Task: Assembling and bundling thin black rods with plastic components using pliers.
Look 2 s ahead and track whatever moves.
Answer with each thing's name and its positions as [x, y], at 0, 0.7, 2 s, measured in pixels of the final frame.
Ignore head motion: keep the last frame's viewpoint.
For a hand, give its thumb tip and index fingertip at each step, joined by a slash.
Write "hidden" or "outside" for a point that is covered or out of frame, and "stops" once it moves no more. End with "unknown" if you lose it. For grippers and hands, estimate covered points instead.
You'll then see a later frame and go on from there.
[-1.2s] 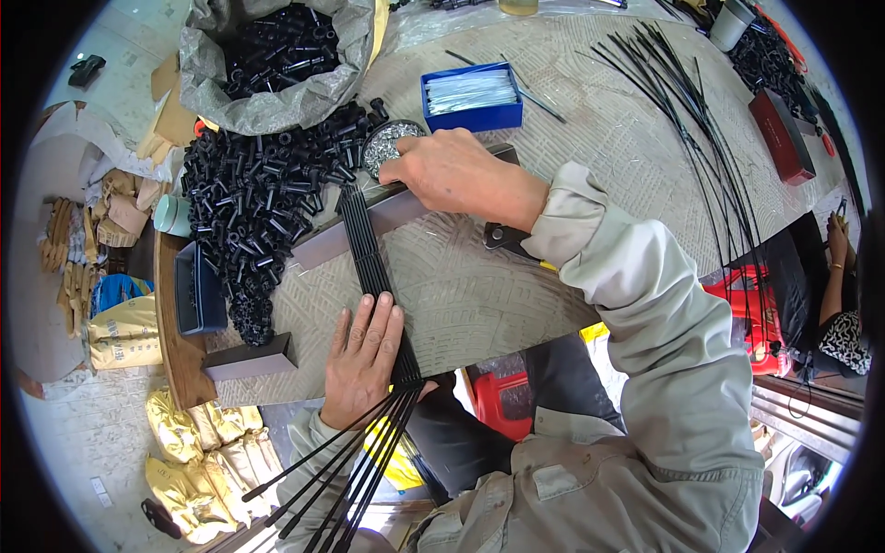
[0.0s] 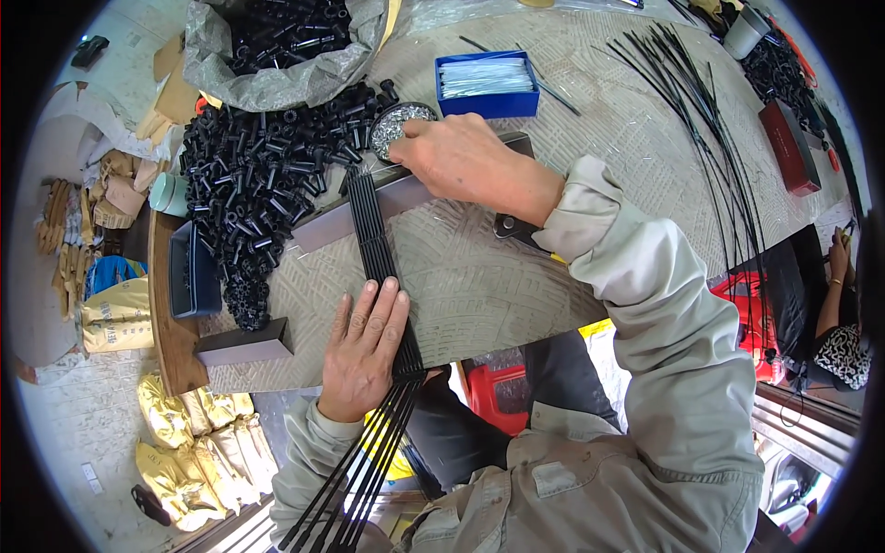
left hand: [411, 348]/[403, 296] [404, 351]/[409, 295] [433, 371]/[407, 294]

